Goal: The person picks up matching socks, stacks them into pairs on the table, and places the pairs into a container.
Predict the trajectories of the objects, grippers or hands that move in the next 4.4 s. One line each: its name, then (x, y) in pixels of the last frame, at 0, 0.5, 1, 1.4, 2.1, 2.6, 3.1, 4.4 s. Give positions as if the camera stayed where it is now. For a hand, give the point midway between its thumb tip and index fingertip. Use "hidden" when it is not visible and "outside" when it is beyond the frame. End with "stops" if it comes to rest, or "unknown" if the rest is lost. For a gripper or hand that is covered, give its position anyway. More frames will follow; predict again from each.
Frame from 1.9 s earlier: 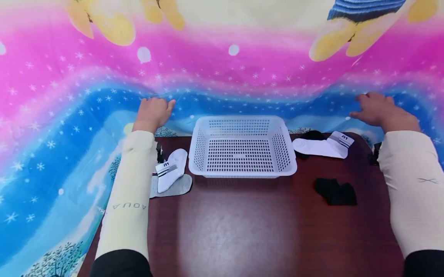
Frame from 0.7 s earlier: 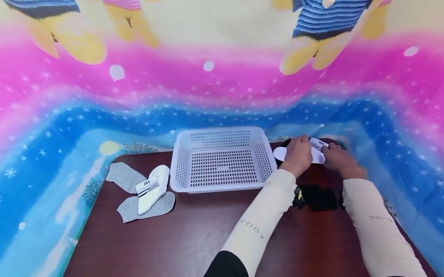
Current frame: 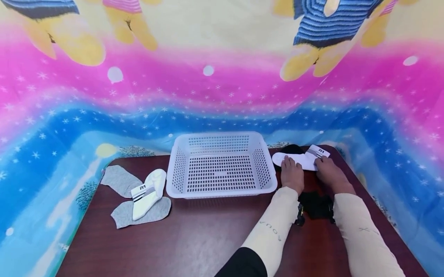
white sock with black stripes: (303, 160) (305, 160) (308, 159) (312, 153) (320, 137) (284, 148) (242, 202) (227, 224)
left hand: (303, 170) (305, 170) (306, 163) (308, 157) (313, 136) (274, 144) (228, 200) (211, 232)
right hand: (320, 168) (318, 166) (320, 165) (325, 156) (340, 140) (306, 151) (273, 201) (250, 232)

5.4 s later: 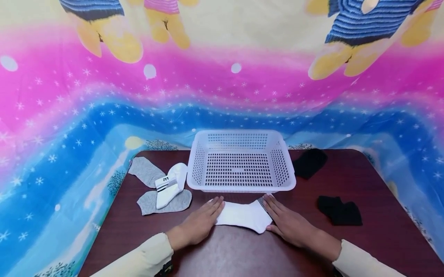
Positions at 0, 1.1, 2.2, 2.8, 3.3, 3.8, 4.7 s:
left hand: (223, 213) (229, 218) (228, 221) (221, 214) (227, 216) (230, 223) (240, 228)
right hand: (268, 216) (266, 223) (269, 239) (270, 219) (270, 219) (266, 224) (260, 227)

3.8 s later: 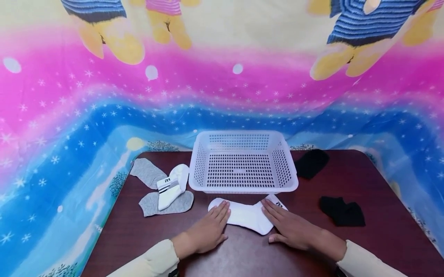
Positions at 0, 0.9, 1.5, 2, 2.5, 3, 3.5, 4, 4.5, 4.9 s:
white sock with black stripes: (173, 188) (173, 188) (173, 188) (173, 188) (173, 188) (173, 189) (174, 189) (166, 190) (157, 180) (154, 190)
left hand: (232, 224) (242, 229) (234, 232) (208, 214) (167, 179) (169, 183) (169, 182) (162, 179) (155, 158) (147, 155)
right hand: (268, 225) (262, 228) (267, 225) (246, 216) (194, 201) (181, 189) (183, 191) (175, 192) (169, 191) (174, 208)

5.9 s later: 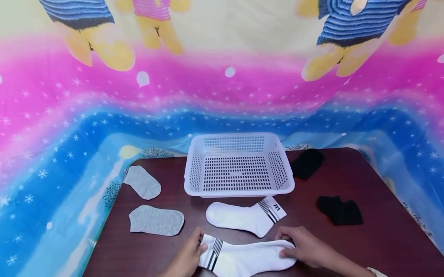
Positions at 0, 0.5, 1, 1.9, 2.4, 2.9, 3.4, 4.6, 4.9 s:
left hand: (209, 243) (219, 245) (239, 269) outside outside (229, 267) (230, 265) (223, 258) (223, 253)
right hand: (281, 252) (275, 248) (265, 272) (263, 273) (271, 271) (277, 267) (278, 260) (280, 265) (276, 260)

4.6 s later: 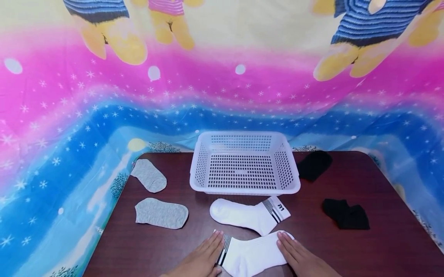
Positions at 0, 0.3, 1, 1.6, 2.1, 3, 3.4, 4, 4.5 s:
white sock with black stripes: (253, 255) (253, 255) (253, 255) (246, 255) (248, 255) (247, 255) (248, 255) (255, 252) (262, 253)
left hand: (225, 255) (226, 249) (217, 243) (221, 244) (224, 241) (227, 237) (234, 232) (240, 230) (258, 249)
right hand: (282, 265) (278, 260) (264, 257) (253, 253) (259, 254) (255, 254) (244, 257) (251, 249) (257, 246)

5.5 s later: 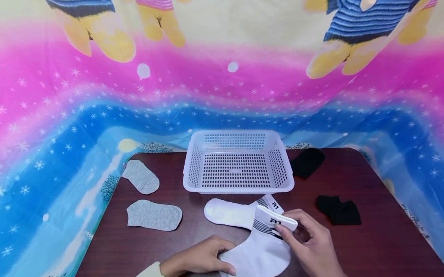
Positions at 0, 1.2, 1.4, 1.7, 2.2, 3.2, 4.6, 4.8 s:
white sock with black stripes: (260, 254) (252, 258) (252, 258) (252, 258) (252, 258) (253, 259) (247, 220) (246, 217)
left hand: (238, 270) (245, 274) (241, 273) (236, 273) (238, 271) (224, 249) (214, 209) (214, 205)
right hand: (281, 225) (263, 269) (267, 271) (276, 268) (261, 269) (285, 233) (283, 209) (281, 205)

